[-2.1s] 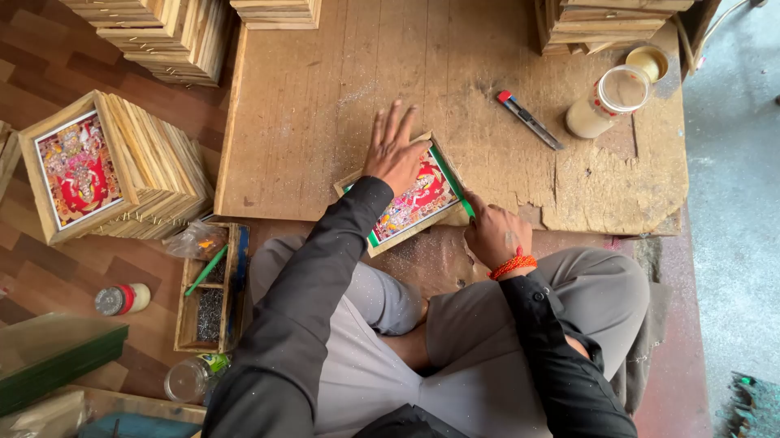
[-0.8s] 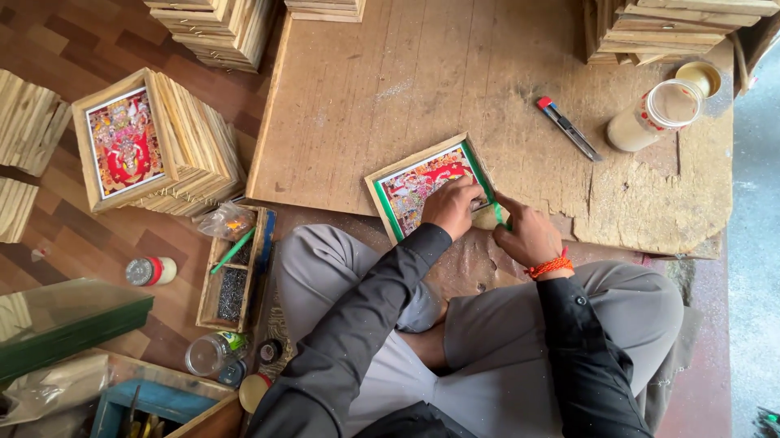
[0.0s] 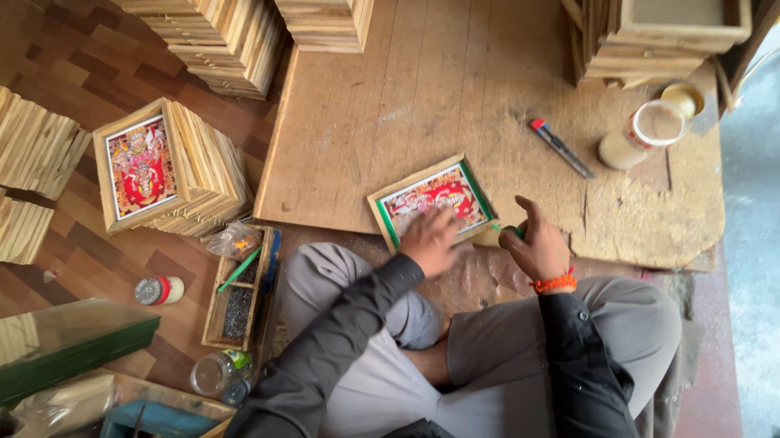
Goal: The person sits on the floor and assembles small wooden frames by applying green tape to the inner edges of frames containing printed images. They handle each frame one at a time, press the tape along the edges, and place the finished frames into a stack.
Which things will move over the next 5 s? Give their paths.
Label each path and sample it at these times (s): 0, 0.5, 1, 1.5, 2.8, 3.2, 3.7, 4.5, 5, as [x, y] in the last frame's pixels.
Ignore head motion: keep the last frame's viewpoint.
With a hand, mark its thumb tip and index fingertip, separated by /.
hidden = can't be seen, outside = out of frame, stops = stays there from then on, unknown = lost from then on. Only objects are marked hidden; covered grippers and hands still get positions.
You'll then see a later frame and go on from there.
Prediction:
wooden frame with red deity print: [433, 207] [419, 61] [413, 50] stops
wooden frame with red deity print: [140, 165] [140, 165] [147, 168] [415, 101] [431, 207] stops
roll of green tape: [513, 234] [530, 215] [512, 219] [529, 214] [500, 218] [496, 222] [467, 242] [456, 248] [454, 242]
left hand: [461, 245]/[457, 223] [431, 119]/[445, 91] [203, 171]/[177, 146] [358, 120]/[356, 108] [485, 225]/[485, 215] [490, 231]/[487, 204] [459, 250]/[453, 239] [448, 252]/[449, 242] [439, 246]/[436, 238]
right hand: [505, 232]/[520, 196] [525, 209]/[550, 176] [508, 216]/[531, 180] [530, 208]/[562, 176] [496, 222]/[502, 209] [495, 230]/[505, 220] [478, 251]/[477, 238] [461, 260]/[463, 249] [455, 255]/[460, 244]

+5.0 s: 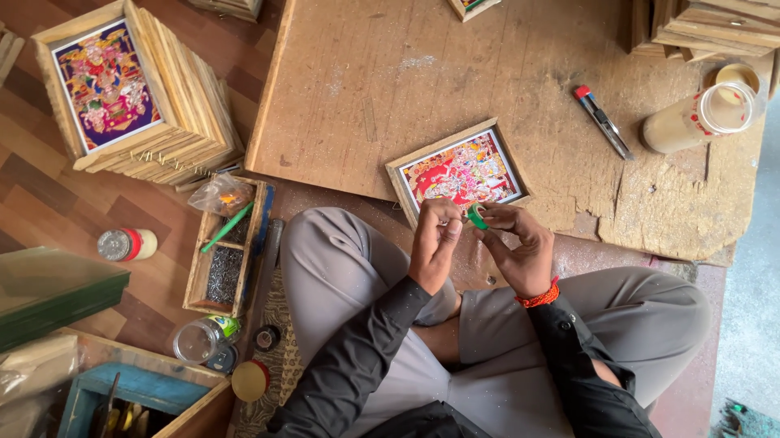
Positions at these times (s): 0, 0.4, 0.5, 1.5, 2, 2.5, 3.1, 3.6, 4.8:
wooden frame with red deity print: [459, 175] [459, 175] [459, 175] [452, 182] [453, 172] [456, 179] [456, 178] [454, 173] [444, 153]
roll of green tape: [478, 218] [500, 220] [515, 224] [522, 210] [525, 204] [523, 203] [524, 199] [530, 209] [543, 188]
left hand: [462, 222]/[457, 211] [489, 202]/[478, 205] [492, 188]/[481, 191] [488, 130]/[482, 123] [496, 184]/[513, 185] [464, 143]/[482, 122] [356, 120]/[347, 113] [493, 186]/[497, 180] [405, 173]/[416, 162]
right hand: [477, 232]/[486, 221] [495, 228]/[506, 218] [505, 225]/[517, 216] [525, 214]/[518, 196] [527, 215]/[523, 175] [532, 216]/[523, 176] [524, 210]/[518, 171] [529, 214]/[521, 174] [543, 182]/[569, 144]

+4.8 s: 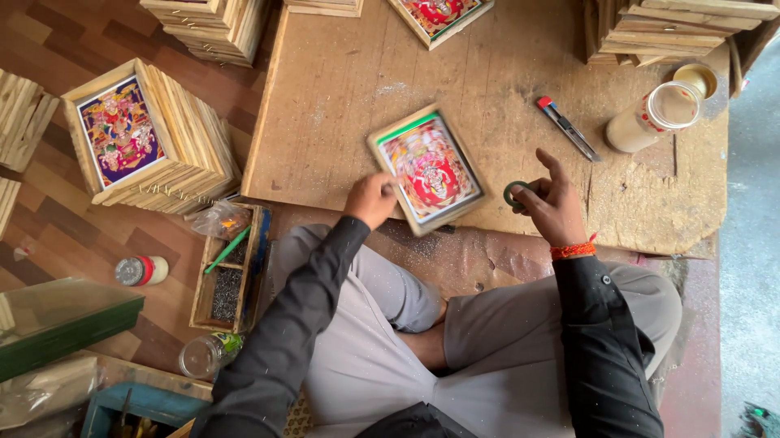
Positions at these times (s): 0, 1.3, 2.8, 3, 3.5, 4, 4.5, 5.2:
wooden frame with red deity print: [428, 169] [436, 184] [440, 188] [439, 190] [436, 181] stops
roll of green tape: [519, 195] [498, 192] [508, 213] stops
left hand: [392, 190]/[402, 180] [471, 196]/[476, 194] [455, 140]/[460, 134] [454, 157]/[468, 147] [472, 197]/[496, 197] [443, 175]/[438, 153] [415, 213]/[412, 207] [469, 197]/[473, 194]
right hand: [517, 188]/[540, 151] [497, 198]/[501, 184] [504, 215]/[508, 189] [504, 216]/[507, 187] [504, 219]/[500, 185] stops

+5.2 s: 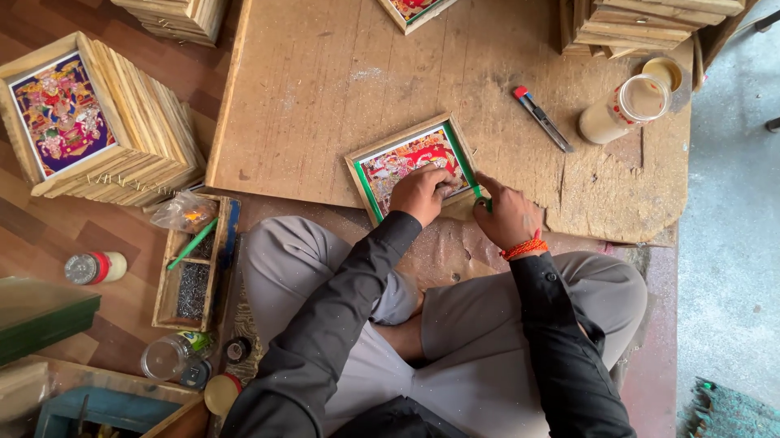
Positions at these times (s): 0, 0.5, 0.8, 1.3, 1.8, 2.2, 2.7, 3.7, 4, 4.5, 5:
wooden frame with red deity print: [413, 173] [413, 177] [413, 176] [416, 179] [418, 14] outside stops
wooden frame with purple deity print: [60, 113] [60, 113] [60, 113] [60, 113] [60, 113] [60, 113] [164, 94] [439, 181] [418, 173] [411, 170] [411, 171]
roll of green tape: [484, 204] [485, 213] [484, 229] [480, 210] [494, 190] [485, 195] [489, 190] [525, 162] [501, 171] [480, 179] [491, 189]
left hand: [446, 187]/[450, 184] [444, 190]/[452, 187] [447, 188]/[453, 186] [393, 199]/[390, 185] [399, 89]/[419, 58] [277, 115]/[262, 90] [242, 132]/[234, 107] [387, 223]/[392, 215] [398, 225]/[390, 216] [473, 194]/[466, 185] [447, 137]/[441, 142]
right hand: [480, 206]/[476, 173] [485, 218]/[478, 172] [487, 225]/[480, 172] [479, 207]/[482, 170] [493, 188]/[513, 146] [486, 193]/[502, 151] [488, 190]/[506, 148] [529, 161]/[531, 144] [505, 171]/[503, 153] [482, 179]/[488, 160] [481, 187]/[489, 179]

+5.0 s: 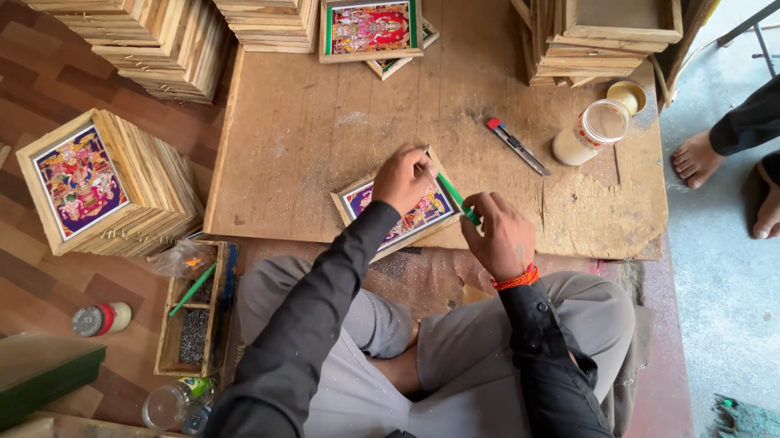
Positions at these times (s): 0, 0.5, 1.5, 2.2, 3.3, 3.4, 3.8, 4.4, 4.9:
roll of green tape: [473, 217] [470, 231] [445, 244] [431, 257] [444, 252] [444, 252] [449, 256] [426, 255] [433, 258]
left hand: [431, 170]/[425, 175] [428, 160]/[420, 161] [364, 177]/[365, 181] [363, 190]/[361, 193] [363, 193]/[361, 197] [362, 192]/[359, 198] [370, 202]/[359, 192] [414, 256]/[401, 243] [413, 255]/[403, 246]
right hand: [463, 215]/[469, 207] [466, 233]/[457, 212] [434, 248]/[423, 227] [424, 263]/[415, 242] [434, 256]/[428, 235] [435, 256]/[430, 235] [427, 256]/[433, 220] [429, 261]/[418, 240] [425, 255]/[429, 249]

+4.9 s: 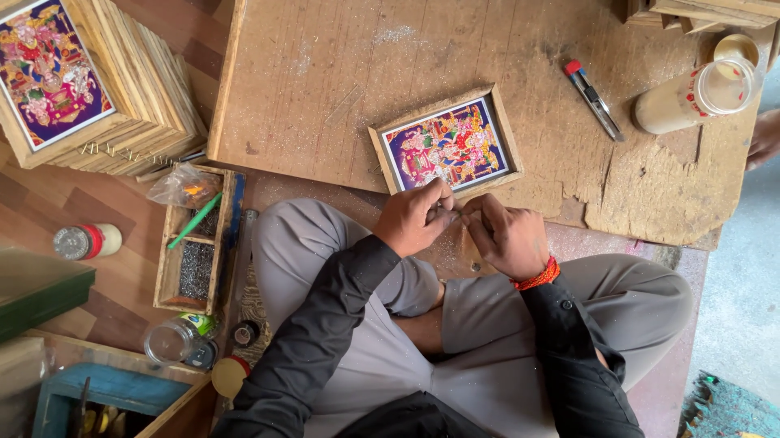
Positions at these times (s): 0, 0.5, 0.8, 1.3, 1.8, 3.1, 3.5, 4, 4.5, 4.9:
wooden frame with purple deity print: [446, 146] [446, 146] [446, 146] [442, 148] [441, 148] [422, 153] [424, 166] [425, 164] [424, 156] [423, 156]
roll of green tape: [475, 221] [491, 227] [497, 231] [528, 202] [517, 195] [500, 201] [500, 197] [500, 199] stops
left hand: [451, 214]/[443, 203] [454, 206]/[453, 183] [450, 166]/[446, 165] [482, 103]/[480, 99] [479, 101]/[479, 100] [461, 170]/[482, 169] [438, 126]/[460, 112] [341, 110]/[334, 96] [458, 168]/[466, 165] [459, 177]/[473, 171]
right hand: [467, 216]/[472, 211] [475, 211]/[489, 191] [483, 231]/[500, 199] [517, 200]/[527, 179] [515, 202]/[509, 167] [497, 208]/[492, 163] stops

